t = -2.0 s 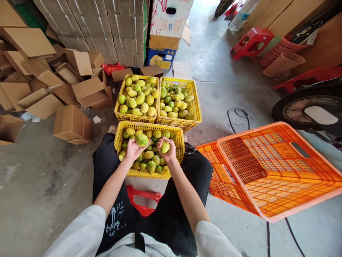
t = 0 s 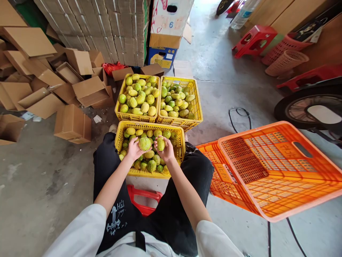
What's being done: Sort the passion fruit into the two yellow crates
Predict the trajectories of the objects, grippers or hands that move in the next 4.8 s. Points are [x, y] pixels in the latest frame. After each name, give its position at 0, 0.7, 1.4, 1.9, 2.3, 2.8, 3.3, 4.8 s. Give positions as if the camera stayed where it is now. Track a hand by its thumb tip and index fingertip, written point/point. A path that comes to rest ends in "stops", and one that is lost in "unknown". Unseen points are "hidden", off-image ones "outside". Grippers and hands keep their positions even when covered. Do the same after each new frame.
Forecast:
yellow-green passion fruit: [145, 143] [140, 146] [142, 148] [141, 157] [140, 163] [142, 100] [134, 102] [134, 102]
small yellow-green passion fruit: [160, 144] [158, 152] hidden hidden hidden hidden hidden hidden
left hand: [139, 137]/[145, 136] [139, 138]/[142, 140] [140, 140]/[141, 143] unknown
right hand: [163, 138]/[162, 137] [156, 145]/[160, 147] [180, 115]/[181, 114] [178, 130]/[179, 128] [182, 128]/[184, 127] [185, 129]/[187, 128] [183, 129]/[185, 128] [151, 159]/[154, 153]

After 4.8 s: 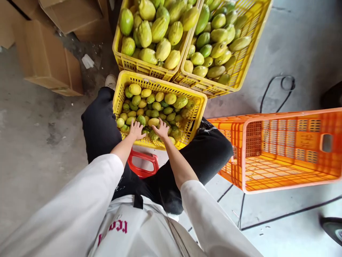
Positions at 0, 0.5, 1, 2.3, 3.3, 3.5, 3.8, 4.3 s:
yellow passion fruit: hidden hidden hidden hidden [123, 90] [126, 94] [127, 91] [133, 94]
wrinkled green passion fruit: hidden hidden hidden hidden hidden [173, 113] [205, 114] [208, 112]
left hand: [146, 134]/[142, 127] [139, 129]/[138, 116] [140, 123]/[134, 112] [146, 124]/[145, 118] [132, 73]/[127, 83] [131, 73]/[130, 83] [117, 71]/[133, 78] [136, 79]/[146, 87]
right hand: [153, 126]/[158, 119] [152, 119]/[159, 115] [155, 119]/[161, 111] [150, 125]/[159, 118] [149, 128]/[157, 121] [176, 104]/[178, 102] [231, 100]/[205, 98] [226, 105]/[211, 98]

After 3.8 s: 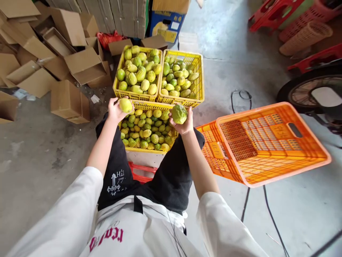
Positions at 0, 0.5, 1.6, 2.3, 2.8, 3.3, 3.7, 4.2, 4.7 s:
yellow passion fruit: [126, 106] [129, 107] [132, 111] [136, 108] [132, 112] [136, 109] stops
wrinkled green passion fruit: [179, 114] [181, 113] [174, 113] [171, 112] [182, 115] [174, 112] [176, 113] [172, 112] [174, 115]
left hand: [119, 94]/[129, 98] [130, 98]/[137, 103] [133, 102]/[134, 104] [134, 101]/[138, 100] [136, 103]/[135, 104] [132, 100]/[137, 103] [136, 102]/[136, 105] [134, 100]/[136, 103] [135, 100]/[139, 103]
right hand: [189, 101]/[176, 104] [190, 106]/[180, 105] [180, 106]/[178, 108] [176, 111]/[177, 109] [189, 107]/[183, 105] [185, 106]/[179, 104] [185, 106]/[181, 105] [184, 106]/[177, 105] [180, 106]/[174, 107]

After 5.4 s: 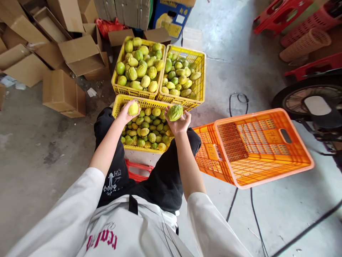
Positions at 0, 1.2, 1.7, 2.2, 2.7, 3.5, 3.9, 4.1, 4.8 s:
yellow passion fruit: [133, 109] [135, 105] [132, 109] [136, 108] [135, 111] [136, 112] [137, 110] [140, 111] [136, 113]
left hand: [134, 98]/[136, 101] [131, 97]/[136, 99] [134, 99]/[136, 102] [134, 99]/[136, 101] [136, 102]/[138, 105] [139, 103]/[139, 106] [134, 103]/[139, 104] [139, 105]/[141, 106] [139, 101]/[139, 107]

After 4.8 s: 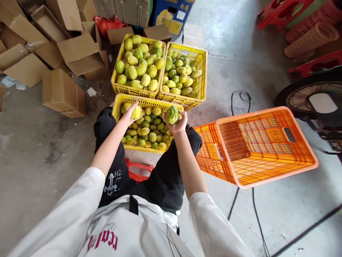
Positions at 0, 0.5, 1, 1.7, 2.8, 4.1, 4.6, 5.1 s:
left hand: [139, 100]/[139, 106] [142, 104]/[137, 104] [142, 102]/[138, 105] [136, 98]/[140, 104] [131, 100]/[135, 105] [131, 99]/[135, 105] [130, 102]/[130, 105] [136, 109]/[133, 110]

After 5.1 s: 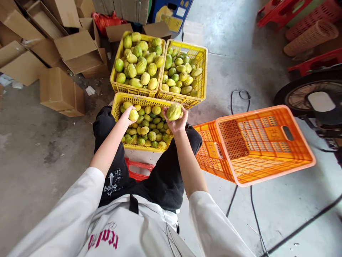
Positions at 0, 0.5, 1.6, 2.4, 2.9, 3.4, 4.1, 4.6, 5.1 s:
yellow passion fruit: [133, 115] [133, 115] [135, 116] [136, 111] [135, 112] [136, 108] [131, 104] hidden hidden
left hand: [135, 108]/[132, 109] [132, 105]/[132, 108] [141, 109]/[137, 109] [139, 101]/[139, 106] [140, 107]/[137, 107] [137, 101]/[137, 103] [129, 93]/[133, 99] unknown

